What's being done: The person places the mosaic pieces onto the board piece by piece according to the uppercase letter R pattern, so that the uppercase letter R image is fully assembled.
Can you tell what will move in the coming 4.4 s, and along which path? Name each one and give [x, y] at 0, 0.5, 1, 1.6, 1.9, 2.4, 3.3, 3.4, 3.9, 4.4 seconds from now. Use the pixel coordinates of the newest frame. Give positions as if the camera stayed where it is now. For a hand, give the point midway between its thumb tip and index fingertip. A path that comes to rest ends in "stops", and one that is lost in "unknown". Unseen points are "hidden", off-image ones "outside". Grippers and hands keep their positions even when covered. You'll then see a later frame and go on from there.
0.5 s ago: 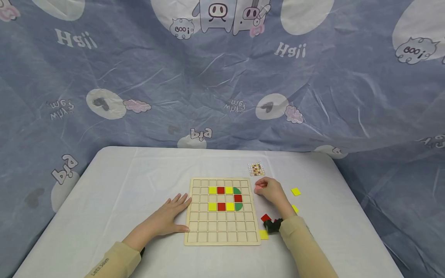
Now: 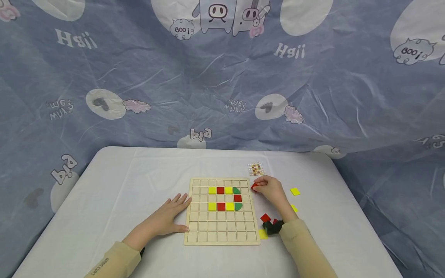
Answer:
red square mosaic tile: [255, 186] [227, 190] [213, 195] stops
red square mosaic tile: [265, 218] [265, 218] [265, 218] [265, 218] [265, 218] [265, 218] [265, 218] [265, 217] [247, 208] [215, 213]
right hand: [259, 186] [229, 189] [219, 195] [220, 196] [234, 190] [265, 202] [268, 219] [268, 219] [252, 210] [220, 213]

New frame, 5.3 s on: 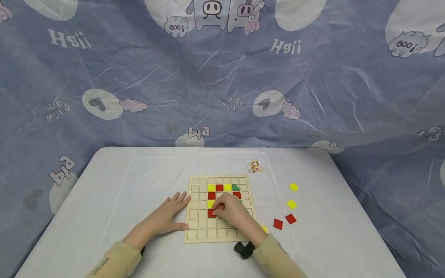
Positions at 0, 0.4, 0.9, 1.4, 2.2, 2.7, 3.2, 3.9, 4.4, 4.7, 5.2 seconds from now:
yellow square mosaic tile: [291, 205] [291, 205] [291, 204] [291, 203] [240, 208] [214, 220] [211, 224] stops
right hand: [218, 212] [251, 198] [291, 199] [296, 205] [245, 207] [217, 219] [214, 222] [216, 222] [254, 210] [275, 217] [280, 224]

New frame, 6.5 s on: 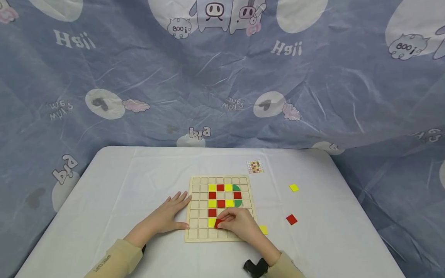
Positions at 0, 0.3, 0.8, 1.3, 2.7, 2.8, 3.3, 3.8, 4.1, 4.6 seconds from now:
red square mosaic tile: [219, 222] [212, 231] stops
yellow square mosaic tile: [264, 229] [264, 229] [264, 229] hidden [264, 230] [265, 230] [259, 217] [230, 208] [221, 211] [221, 212]
right hand: [222, 224] [217, 231] [216, 232] [229, 223] [267, 233] [268, 234] [263, 220] [236, 208] [227, 210] [226, 211]

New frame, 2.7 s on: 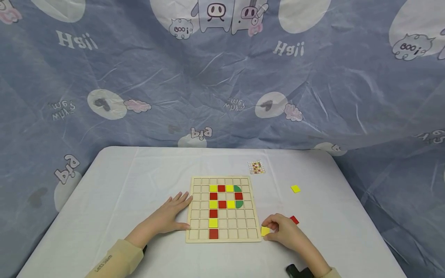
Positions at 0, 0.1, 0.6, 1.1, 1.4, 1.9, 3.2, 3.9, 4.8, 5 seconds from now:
yellow square mosaic tile: [266, 231] [266, 231] [260, 218] [231, 209] [223, 212] stops
red square mosaic tile: [294, 220] [294, 220] [294, 220] [294, 220] [294, 220] [294, 220] hidden [293, 219] [265, 213] [251, 214]
right hand: [269, 234] [269, 235] [264, 221] [237, 209] [229, 211] [227, 212] [281, 209] [296, 219] [267, 216] [254, 217]

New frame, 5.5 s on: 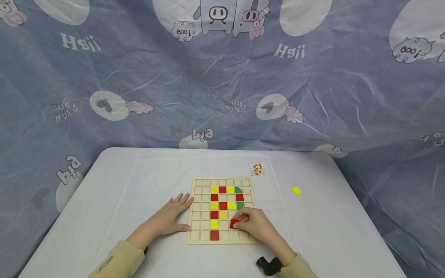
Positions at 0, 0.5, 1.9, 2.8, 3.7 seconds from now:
yellow square mosaic tile: [297, 191] [297, 191] [297, 189] [291, 187] [244, 231]
right hand: [238, 224] [236, 224] [304, 190] [299, 189] [249, 229]

